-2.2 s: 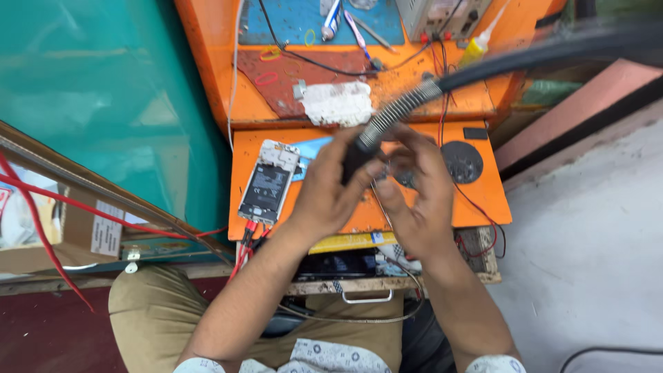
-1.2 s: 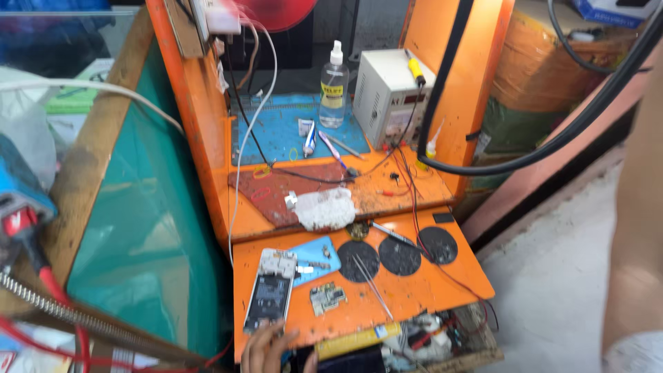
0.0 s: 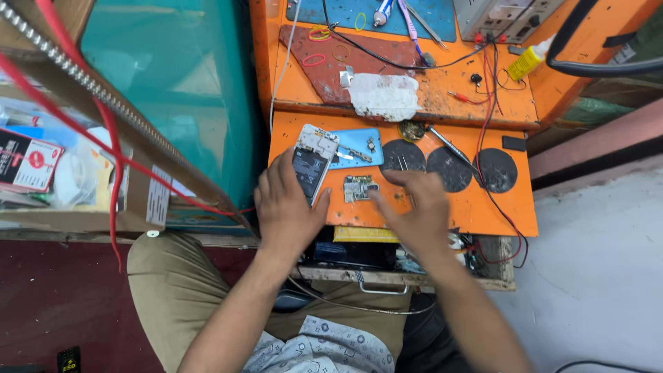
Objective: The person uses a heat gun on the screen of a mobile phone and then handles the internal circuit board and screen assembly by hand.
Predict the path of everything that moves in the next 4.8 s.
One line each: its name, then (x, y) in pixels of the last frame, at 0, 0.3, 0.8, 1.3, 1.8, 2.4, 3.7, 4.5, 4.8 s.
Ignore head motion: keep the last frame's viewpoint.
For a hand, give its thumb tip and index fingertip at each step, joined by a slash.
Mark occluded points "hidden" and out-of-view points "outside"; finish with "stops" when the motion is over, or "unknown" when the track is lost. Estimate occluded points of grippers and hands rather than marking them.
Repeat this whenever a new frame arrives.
white smartphone with open back: (310, 166) (303, 163) (302, 266) (316, 302) (325, 301) (336, 289) (338, 288) (339, 284) (339, 282)
green phone circuit board: (359, 189) (358, 192) (357, 265) (355, 335) (409, 248) (388, 262) (356, 270) (356, 270) (353, 263)
left hand: (326, 191)/(288, 148) (319, 188)/(272, 138) (328, 283)/(291, 234) (323, 313)/(330, 291) (300, 282)/(345, 285) (311, 264)/(356, 275) (320, 266)/(356, 276) (330, 276)/(353, 269) (334, 273)/(353, 266)
right hand: (370, 195)/(386, 174) (337, 198)/(380, 167) (354, 267)/(400, 208) (349, 332)/(409, 276) (446, 248)/(399, 209) (405, 276)/(379, 220) (388, 278)/(347, 239) (376, 284)/(351, 223) (366, 264)/(365, 239)

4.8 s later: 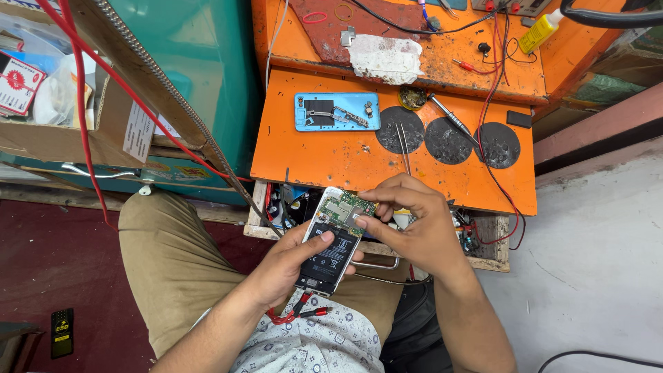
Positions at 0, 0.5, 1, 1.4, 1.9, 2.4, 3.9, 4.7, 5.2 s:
white smartphone with open back: (334, 242) (331, 242) (332, 244) (337, 244) (338, 241) (340, 238) (340, 237) (336, 178) (384, 123)
green phone circuit board: (348, 212) (346, 213) (345, 216) (349, 221) (346, 224) (347, 220) (349, 220) (339, 154) hidden
left hand: (328, 233)/(349, 230) (329, 234)/(351, 229) (329, 230)/(352, 230) (333, 240)/(352, 238) (334, 242)/(348, 224) (335, 238)/(345, 226) (334, 239)/(344, 233) (337, 181)/(342, 174) (352, 181)/(342, 147)
right hand: (362, 225)/(362, 199) (361, 227)/(362, 197) (356, 230)/(359, 204) (364, 236)/(381, 194) (349, 245)/(347, 230) (349, 238)/(346, 223) (345, 237)/(345, 222) (341, 209)/(365, 168) (413, 130)/(368, 111)

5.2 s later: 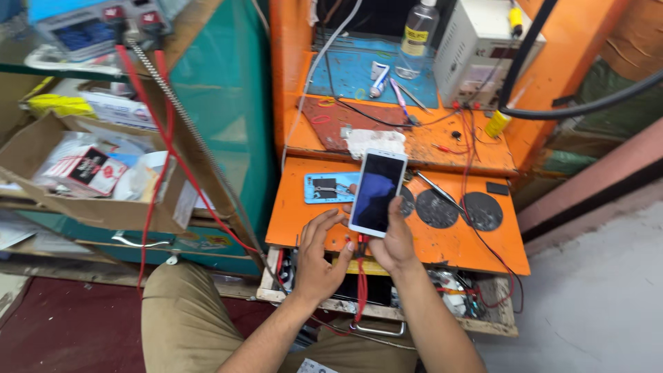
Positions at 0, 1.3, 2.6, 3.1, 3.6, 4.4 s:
right hand: (400, 197)/(363, 184) (380, 199)/(365, 182) stops

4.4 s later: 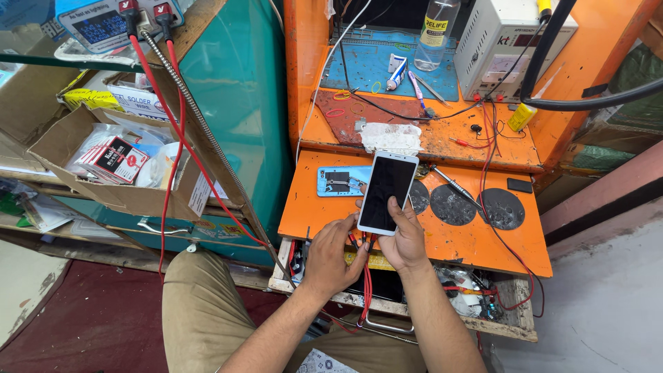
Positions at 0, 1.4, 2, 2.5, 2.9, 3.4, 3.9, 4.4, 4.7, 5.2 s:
right hand: (394, 199)/(381, 181) (380, 208)/(381, 181) stops

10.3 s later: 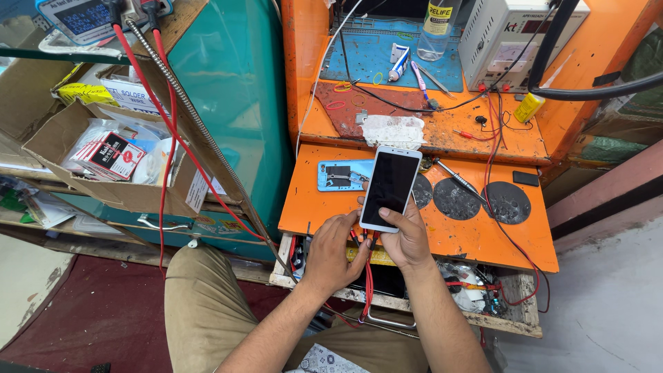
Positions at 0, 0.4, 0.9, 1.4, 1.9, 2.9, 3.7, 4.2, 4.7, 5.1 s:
left hand: (367, 243)/(358, 213) (358, 241)/(354, 214) (361, 283)/(362, 266) (359, 281)/(361, 256) (354, 272)/(361, 252) (333, 235)/(354, 254) (336, 237)/(353, 256) (330, 238)/(353, 257) (315, 239)/(356, 254) (317, 242)/(354, 255)
right hand: (381, 211)/(383, 178) (390, 208)/(384, 179) (427, 206)/(395, 175) (407, 183)/(377, 170) (412, 188)/(382, 173) (415, 194)/(380, 171) stops

